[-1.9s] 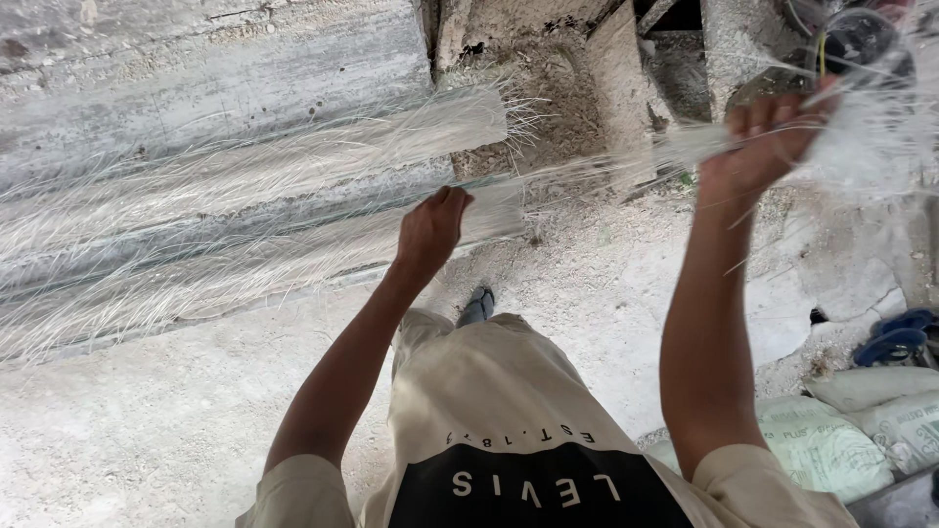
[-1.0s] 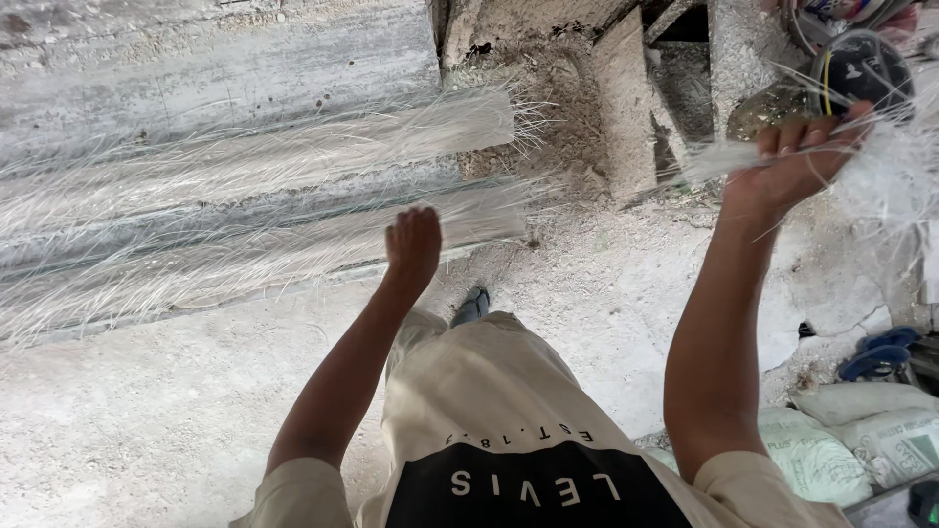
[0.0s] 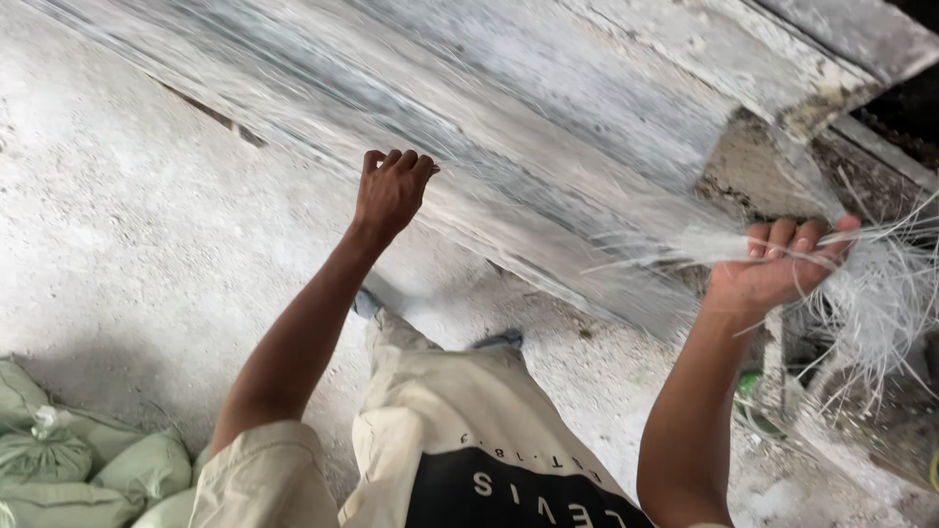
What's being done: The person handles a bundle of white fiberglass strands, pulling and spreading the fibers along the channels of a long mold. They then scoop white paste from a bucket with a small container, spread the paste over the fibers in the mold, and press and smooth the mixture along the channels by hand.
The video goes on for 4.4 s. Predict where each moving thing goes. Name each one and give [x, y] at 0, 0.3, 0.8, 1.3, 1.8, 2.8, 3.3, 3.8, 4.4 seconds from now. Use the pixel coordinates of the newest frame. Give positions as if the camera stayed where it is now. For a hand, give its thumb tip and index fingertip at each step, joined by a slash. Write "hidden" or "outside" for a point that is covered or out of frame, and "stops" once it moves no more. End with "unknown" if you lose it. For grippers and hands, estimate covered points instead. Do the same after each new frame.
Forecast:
bundle of white fiberglass strands: [839, 271] [702, 208] [473, 45] outside outside outside outside outside outside
left hand: [431, 170]/[424, 170] [344, 106]/[345, 104] [266, 96]/[252, 32] outside outside outside outside outside outside
right hand: [849, 236]/[844, 222] [713, 164]/[705, 154] [466, 2]/outside outside outside outside outside outside outside

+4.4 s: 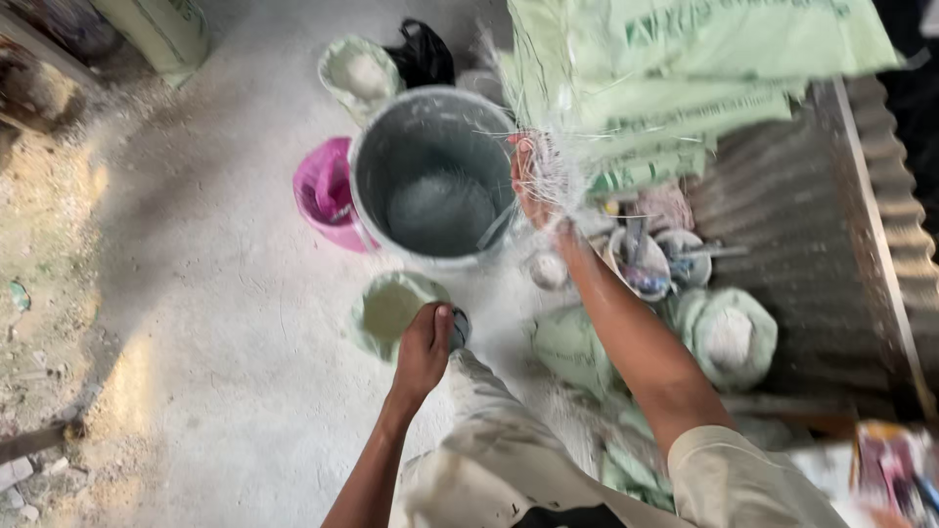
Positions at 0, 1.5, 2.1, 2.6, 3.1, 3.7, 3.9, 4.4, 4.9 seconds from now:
left hand: [442, 307]/[450, 311] [511, 384]/[521, 382] outside outside/[705, 507] [698, 456]/[681, 458] [814, 512]/[797, 464] outside/[845, 490] [724, 420]/[720, 386] [687, 450]/[713, 427]
right hand: [522, 139]/[512, 135] [524, 422]/[540, 387] outside outside outside outside outside outside outside

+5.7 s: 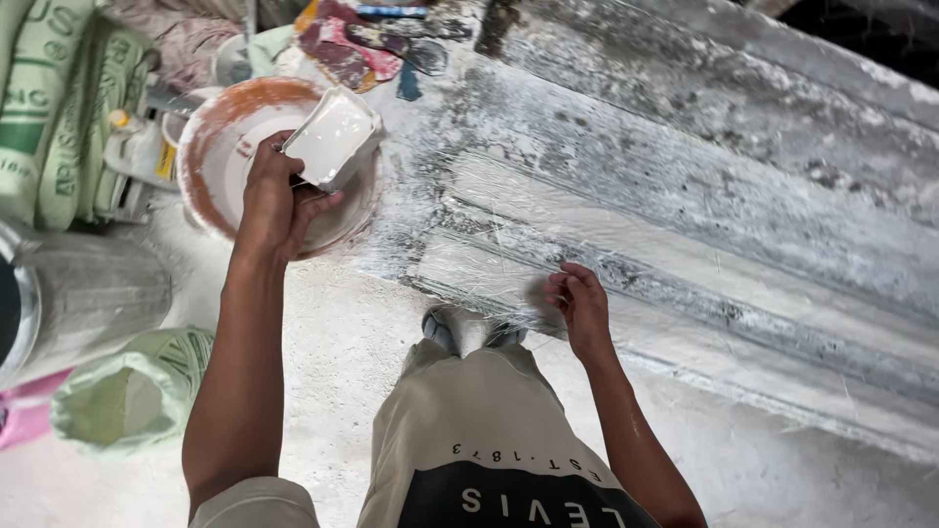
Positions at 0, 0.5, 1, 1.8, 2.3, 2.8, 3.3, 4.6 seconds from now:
small gray scoop container with black cap: [332, 139] [469, 171] [453, 173] [463, 173] [517, 192] [585, 210] [688, 237] outside
left hand: [293, 163]/[301, 134] [434, 166]/[444, 149] [425, 172]/[427, 158] [441, 171]/[441, 155] [498, 187]/[498, 168] [568, 199]/[569, 179] [669, 224]/[671, 205] outside
right hand: [573, 279]/[565, 267] [624, 321]/[621, 309] [625, 334]/[623, 324] [627, 341]/[625, 329] [640, 366]/[639, 355] [699, 404]/[700, 393] [806, 458]/[805, 446] outside

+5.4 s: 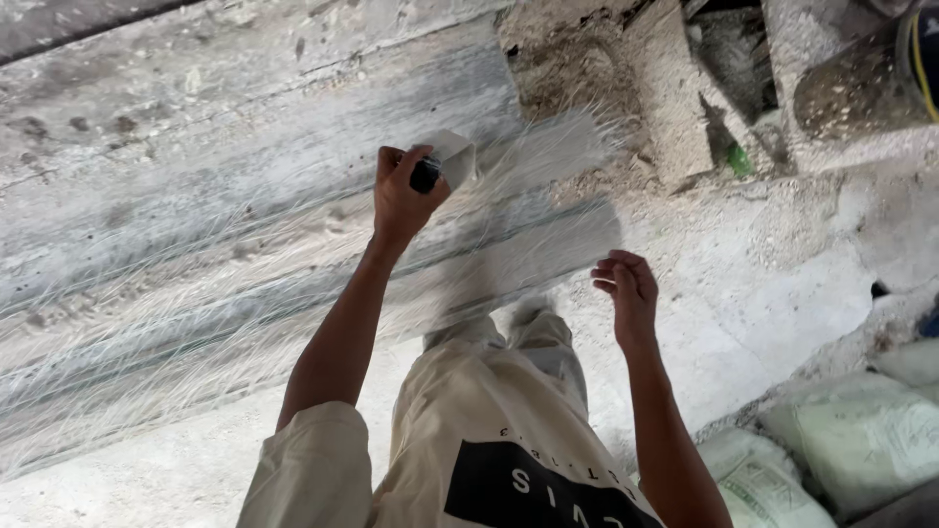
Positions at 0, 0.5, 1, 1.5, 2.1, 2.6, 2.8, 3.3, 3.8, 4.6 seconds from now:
small gray scoop container with black cap: [446, 160] [520, 132] [517, 145] [350, 202] [71, 286] outside outside outside outside outside
left hand: [442, 178]/[429, 147] [523, 149]/[502, 119] [530, 163]/[506, 134] [374, 216]/[338, 200] [131, 300]/[68, 290] outside outside outside outside outside
right hand: [621, 267]/[613, 256] [621, 225]/[610, 220] [607, 205]/[594, 201] [529, 209]/[518, 205] [325, 283]/[314, 281] [149, 308]/[143, 308] [95, 309]/[90, 308] outside outside outside

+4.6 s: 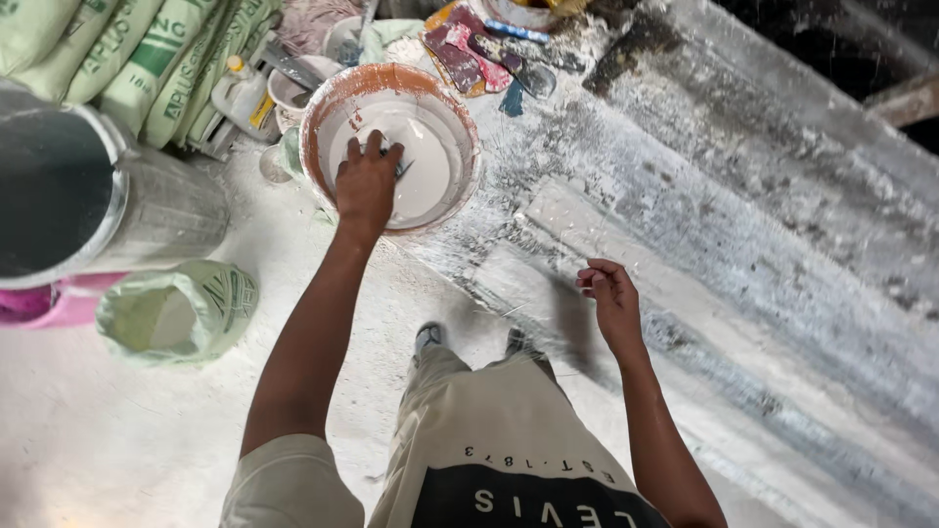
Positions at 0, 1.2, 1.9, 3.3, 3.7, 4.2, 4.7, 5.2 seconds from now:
small gray scoop container with black cap: [390, 158] [497, 201] [480, 248] [613, 317] [718, 382] [849, 484] outside outside
left hand: [387, 171]/[398, 146] [454, 200]/[472, 179] [463, 240]/[468, 224] [604, 308]/[610, 285] [715, 372]/[722, 349] [840, 475]/[856, 455] outside outside
right hand: [597, 275]/[589, 265] [620, 389]/[618, 375] [602, 410]/[601, 396] [653, 513]/[653, 496] outside outside outside outside

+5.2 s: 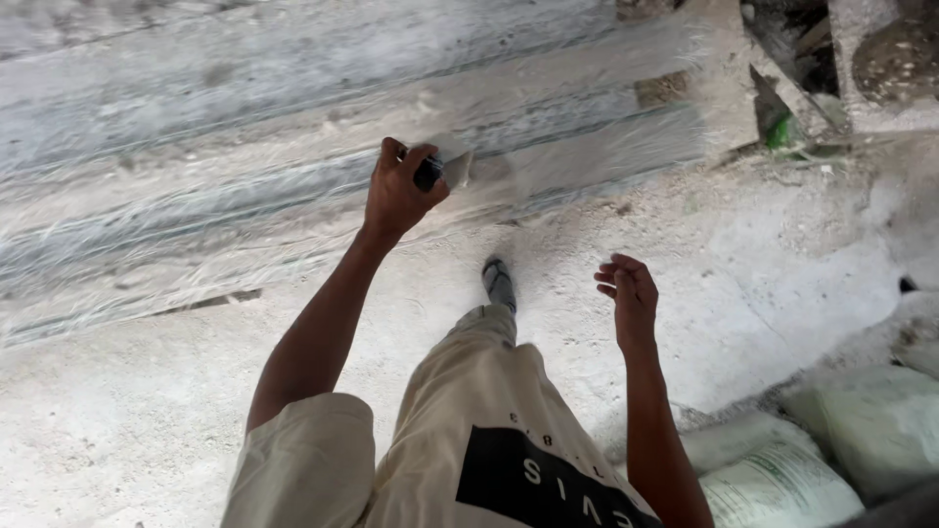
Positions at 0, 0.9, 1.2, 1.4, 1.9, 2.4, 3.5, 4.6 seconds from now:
small gray scoop container with black cap: [448, 170] [595, 136] [620, 133] [580, 146] [460, 171] [320, 220] outside outside
left hand: [441, 185]/[430, 152] [600, 166]/[586, 131] [632, 157]/[614, 127] [597, 167]/[580, 137] [488, 186]/[463, 165] [335, 240]/[299, 217] outside outside
right hand: [620, 276]/[615, 263] [673, 186]/[658, 182] [666, 184]/[650, 183] [664, 183]/[648, 181] [607, 172]/[591, 170] [419, 198]/[408, 197] [66, 232]/[65, 235] outside

